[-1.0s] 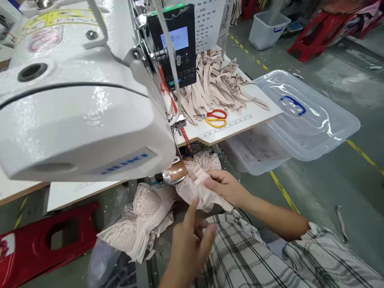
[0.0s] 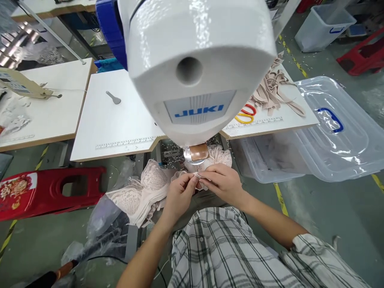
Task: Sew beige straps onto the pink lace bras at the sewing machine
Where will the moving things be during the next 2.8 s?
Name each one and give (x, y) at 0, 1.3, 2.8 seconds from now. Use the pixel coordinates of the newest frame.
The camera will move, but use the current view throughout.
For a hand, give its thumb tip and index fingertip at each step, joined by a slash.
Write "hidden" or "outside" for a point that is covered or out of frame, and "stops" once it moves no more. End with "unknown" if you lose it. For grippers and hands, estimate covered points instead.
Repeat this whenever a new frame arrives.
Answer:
red and yellow scissors: (245, 114) (219, 185) (231, 176)
pink lace bra: (207, 164) (201, 169) (188, 171)
left hand: (198, 176)/(200, 186) (191, 170)/(193, 181) (177, 171)/(178, 180)
right hand: (202, 177)/(196, 175) (219, 188)/(214, 179) (223, 171)/(221, 165)

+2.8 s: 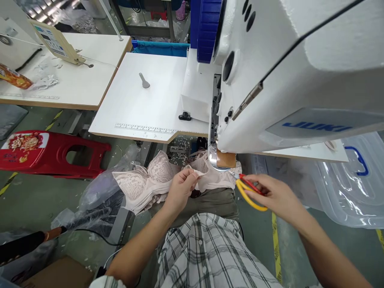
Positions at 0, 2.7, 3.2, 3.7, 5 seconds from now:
red and yellow scissors: (251, 190) hidden hidden hidden (275, 135)
left hand: (200, 171)/(196, 180) (225, 176)/(233, 152) (225, 175)/(228, 151) (224, 175)/(228, 152) (240, 212)/(239, 187)

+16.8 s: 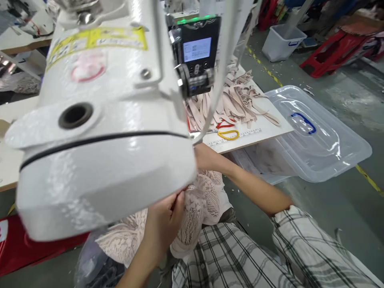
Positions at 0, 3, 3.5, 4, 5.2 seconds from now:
pink lace bra: (198, 206) (189, 209) (191, 210) (191, 206) (203, 200)
left hand: (180, 194)/(187, 186) (161, 195)/(166, 187) (163, 190)/(167, 189) (167, 189)/(167, 193) (150, 201)/(145, 201)

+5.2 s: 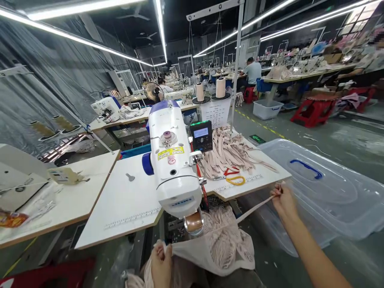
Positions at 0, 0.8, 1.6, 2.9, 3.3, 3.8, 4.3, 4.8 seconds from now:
pink lace bra: (216, 244) (209, 256) (212, 244) (218, 256) (208, 257) (208, 257) stops
beige strap: (255, 208) (208, 264) (195, 264) hidden (203, 245) (204, 246) (206, 247) (207, 250)
left hand: (169, 245)/(163, 247) (199, 266)/(204, 273) (192, 272)/(197, 271) (199, 252)/(203, 249) (196, 252)/(199, 253) (197, 251)/(200, 249) (198, 255)/(202, 259) (200, 254)/(203, 258)
right hand: (273, 177)/(280, 187) (206, 271)/(204, 265) (202, 281)/outside (202, 241)/(201, 242) (202, 247)/(204, 256) (203, 249)/(203, 257) (203, 247)/(208, 257) (207, 254)/(208, 264)

